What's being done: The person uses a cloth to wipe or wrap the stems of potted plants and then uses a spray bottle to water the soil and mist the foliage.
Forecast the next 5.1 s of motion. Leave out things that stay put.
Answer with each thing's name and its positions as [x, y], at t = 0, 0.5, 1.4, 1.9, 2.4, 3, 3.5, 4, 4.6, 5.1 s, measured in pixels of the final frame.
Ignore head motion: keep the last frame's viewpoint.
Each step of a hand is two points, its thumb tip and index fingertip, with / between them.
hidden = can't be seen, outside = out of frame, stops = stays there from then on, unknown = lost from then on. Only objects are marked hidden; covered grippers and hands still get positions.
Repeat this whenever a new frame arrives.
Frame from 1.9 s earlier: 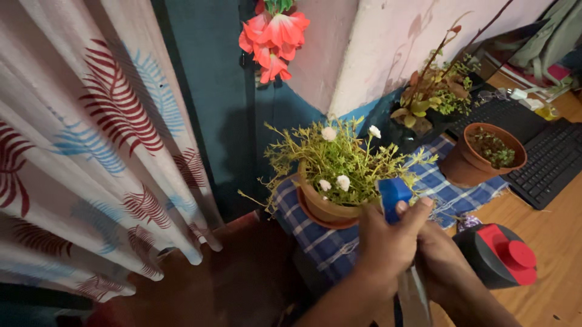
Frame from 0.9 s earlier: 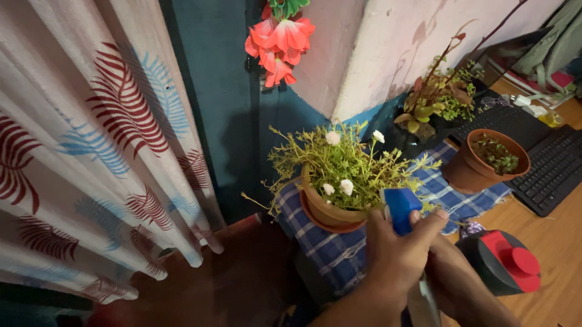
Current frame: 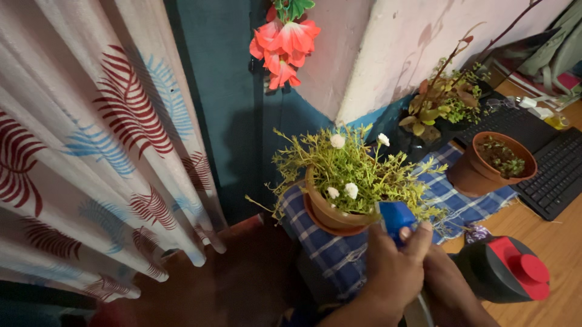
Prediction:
clear spray bottle with blue nozzle: [411, 280] [412, 280] [404, 267] [400, 261] [392, 259] [392, 261] [399, 267] [405, 267] [402, 246] [405, 238]
left hand: [429, 227]/[401, 228] [431, 227]/[397, 217] [423, 198]/[401, 209] [422, 195]/[398, 209] [409, 183]/[389, 203] [404, 189]/[383, 206] [407, 190]/[378, 206] [415, 192]/[393, 210] [401, 176]/[382, 197] [395, 173]/[381, 183]
right hand: [409, 232]/[395, 242] [410, 234]/[389, 238] [403, 201]/[385, 213] [401, 200]/[383, 209] [397, 197]/[381, 203] [391, 208]/[373, 209] [400, 198]/[382, 206] [407, 200]/[386, 205] [394, 188]/[377, 196] [389, 185]/[374, 195]

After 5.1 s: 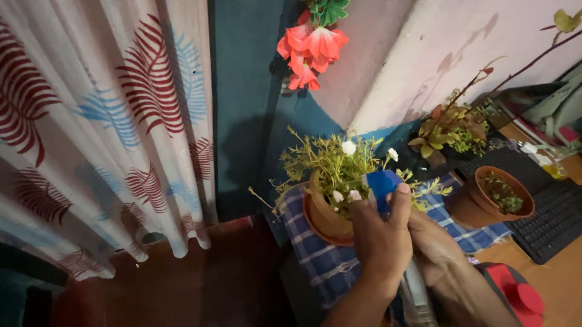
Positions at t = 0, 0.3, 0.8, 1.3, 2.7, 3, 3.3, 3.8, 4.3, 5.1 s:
clear spray bottle with blue nozzle: [405, 256] [401, 253] [399, 257] [394, 264] [423, 275] [426, 260] [416, 258] [423, 239] [422, 243] [398, 263]
left hand: [406, 188]/[388, 198] [401, 184]/[382, 199] [405, 184]/[384, 202] [403, 186]/[397, 212] [407, 190]/[440, 220] [399, 169]/[434, 190] [459, 182]/[434, 189] [477, 178]/[459, 183] [442, 188]/[450, 172] [406, 159]/[381, 192]
right hand: [394, 202]/[378, 210] [394, 203]/[379, 210] [393, 205]/[377, 212] [392, 204]/[377, 209] [417, 285]/[468, 245] [378, 300]/[436, 237] [386, 305]/[408, 239] [395, 283]/[428, 232] [410, 304]/[404, 232] [420, 290]/[370, 271]

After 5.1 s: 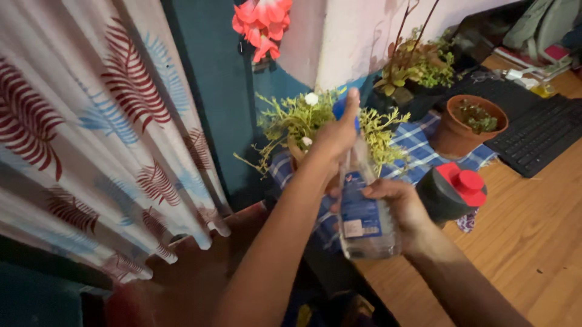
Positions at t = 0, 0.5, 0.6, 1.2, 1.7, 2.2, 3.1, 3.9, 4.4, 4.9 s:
clear spray bottle with blue nozzle: [360, 183] [355, 206] [354, 211] [345, 192] [345, 161] [320, 159] [310, 167] [337, 168] [340, 180] [355, 183]
left hand: [353, 94]/[349, 134] [336, 99]/[349, 121] [343, 104]/[346, 131] [343, 107]/[345, 140] [365, 138]/[362, 137] [348, 148]/[344, 155] [338, 153]/[331, 158] [359, 155]/[355, 154] [360, 162]/[360, 161] [378, 174]/[371, 161]
right hand: [367, 191]/[333, 190] [367, 221]/[331, 190] [363, 221]/[332, 190] [345, 218]/[326, 188] [353, 158]/[345, 139] [316, 87]/[338, 95] [308, 106]/[337, 111] [322, 112]/[325, 81] [316, 118]/[315, 121] [325, 131]/[321, 120]

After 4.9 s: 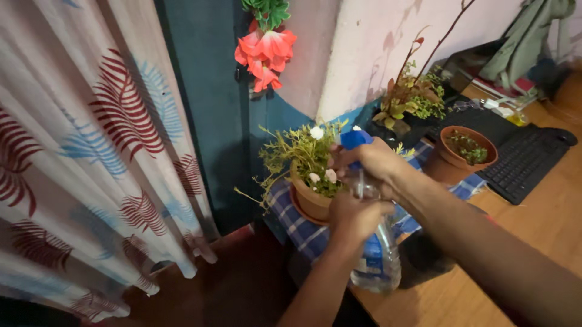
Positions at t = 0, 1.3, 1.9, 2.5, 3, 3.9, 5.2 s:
clear spray bottle with blue nozzle: [369, 216] [396, 223] [400, 228] [408, 218] [402, 206] [397, 231] [396, 221]
left hand: [392, 207]/[383, 192] [419, 211]/[408, 198] [422, 215]/[412, 205] [430, 204]/[422, 193] [421, 198]/[414, 194] [421, 216]/[413, 210] [417, 203]/[403, 188]
right hand: [337, 163]/[331, 151] [360, 165]/[359, 156] [363, 170]/[359, 150] [375, 159]/[374, 142] [374, 149]/[370, 134] [372, 156]/[372, 162] [356, 161]/[351, 156]

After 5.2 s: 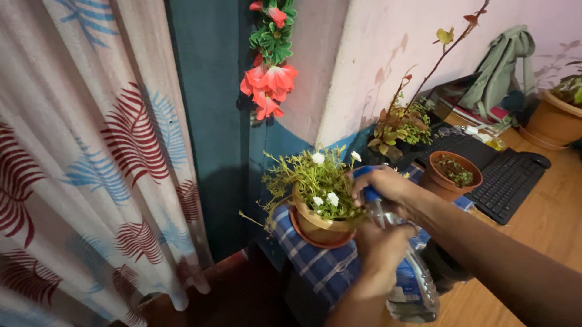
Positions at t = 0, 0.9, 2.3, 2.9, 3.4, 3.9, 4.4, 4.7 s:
clear spray bottle with blue nozzle: [397, 247] [395, 241] [392, 233] [392, 232] [368, 221] [344, 217] stops
left hand: [415, 229]/[401, 215] [412, 226]/[404, 220] [407, 220]/[402, 213] [409, 221]/[403, 212] [397, 222]/[384, 212] [365, 220]/[364, 202] [357, 220]/[363, 207] [358, 224]/[366, 204]
right hand: [355, 190]/[349, 185] [352, 195]/[349, 187] [356, 194]/[354, 184] [360, 194]/[354, 186] [374, 155]/[368, 152] [376, 121]/[360, 133] [380, 115]/[361, 127] [379, 124]/[380, 147]

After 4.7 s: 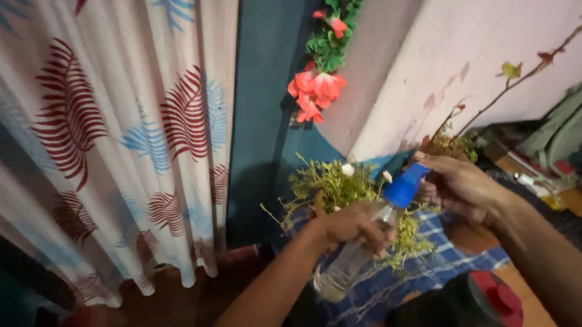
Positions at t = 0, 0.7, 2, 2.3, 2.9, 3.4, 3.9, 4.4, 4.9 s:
clear spray bottle with blue nozzle: [366, 236] [374, 255] [396, 254] [395, 252] [412, 287] [414, 288] [406, 306] [402, 304] [399, 298]
left hand: [380, 247]/[392, 229] [390, 271]/[396, 253] [411, 274]/[413, 254] [413, 266]/[412, 246] [414, 200]/[422, 205] [419, 202]/[428, 217] [358, 158]/[369, 166] stops
right hand: [422, 152]/[419, 175] [432, 164]/[420, 185] [435, 165]/[422, 180] [440, 173]/[406, 178] [395, 237]/[396, 228] [398, 240]/[400, 236] [387, 260]/[391, 257] [381, 261]/[379, 250] [373, 260]/[383, 252]

